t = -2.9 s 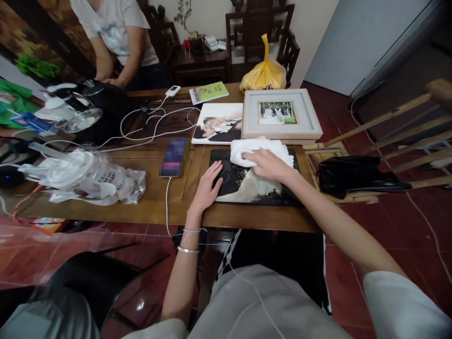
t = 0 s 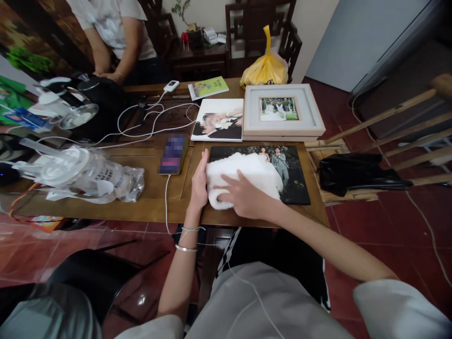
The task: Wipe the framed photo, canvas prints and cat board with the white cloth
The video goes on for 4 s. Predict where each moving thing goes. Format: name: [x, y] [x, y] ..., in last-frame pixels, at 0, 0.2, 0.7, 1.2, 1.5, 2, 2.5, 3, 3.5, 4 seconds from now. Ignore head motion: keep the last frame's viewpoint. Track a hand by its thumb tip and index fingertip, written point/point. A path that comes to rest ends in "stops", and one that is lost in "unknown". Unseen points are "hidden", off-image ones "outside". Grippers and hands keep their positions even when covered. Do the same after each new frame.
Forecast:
white cloth: [244, 180] [271, 191] [257, 151] [281, 150] [299, 181] [286, 150] [296, 204] [270, 153] [267, 190] [244, 175]
left hand: [204, 171]/[209, 150] [217, 171]/[220, 156] [223, 174]/[226, 163] [222, 173]/[226, 163] [222, 173]/[226, 163] [222, 173]/[226, 163] [222, 174]/[226, 163] [223, 174]/[226, 163] [222, 173]/[226, 162] [210, 179]/[213, 154]
right hand: [239, 199]/[217, 202] [275, 216]/[251, 216] [248, 159]/[233, 153] [279, 162]/[265, 160] [307, 206]/[289, 205] [291, 165]/[277, 165] [307, 230]/[283, 230] [266, 166]/[248, 161] [263, 210]/[239, 204] [232, 196]/[217, 197]

